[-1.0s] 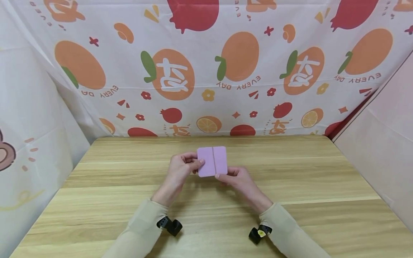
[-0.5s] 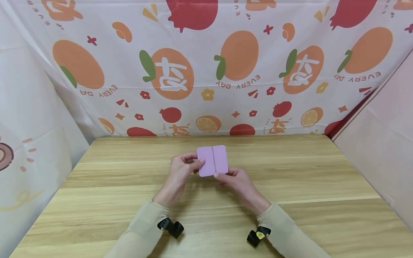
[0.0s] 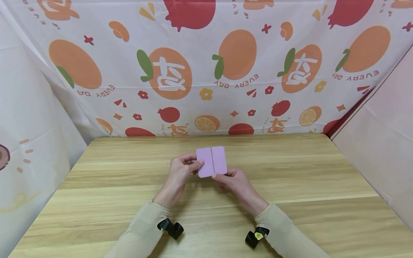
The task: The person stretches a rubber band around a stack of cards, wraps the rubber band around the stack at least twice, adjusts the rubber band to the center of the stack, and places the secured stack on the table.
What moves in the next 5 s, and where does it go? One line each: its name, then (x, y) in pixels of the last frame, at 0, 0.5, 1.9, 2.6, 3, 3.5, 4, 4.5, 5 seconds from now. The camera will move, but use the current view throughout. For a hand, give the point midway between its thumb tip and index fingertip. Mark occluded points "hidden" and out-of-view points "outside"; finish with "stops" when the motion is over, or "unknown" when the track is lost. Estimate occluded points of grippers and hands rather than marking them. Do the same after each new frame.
left hand: (192, 161) (193, 161) (195, 166) (196, 163) (198, 169) stops
right hand: (202, 178) (201, 178) (207, 169) stops

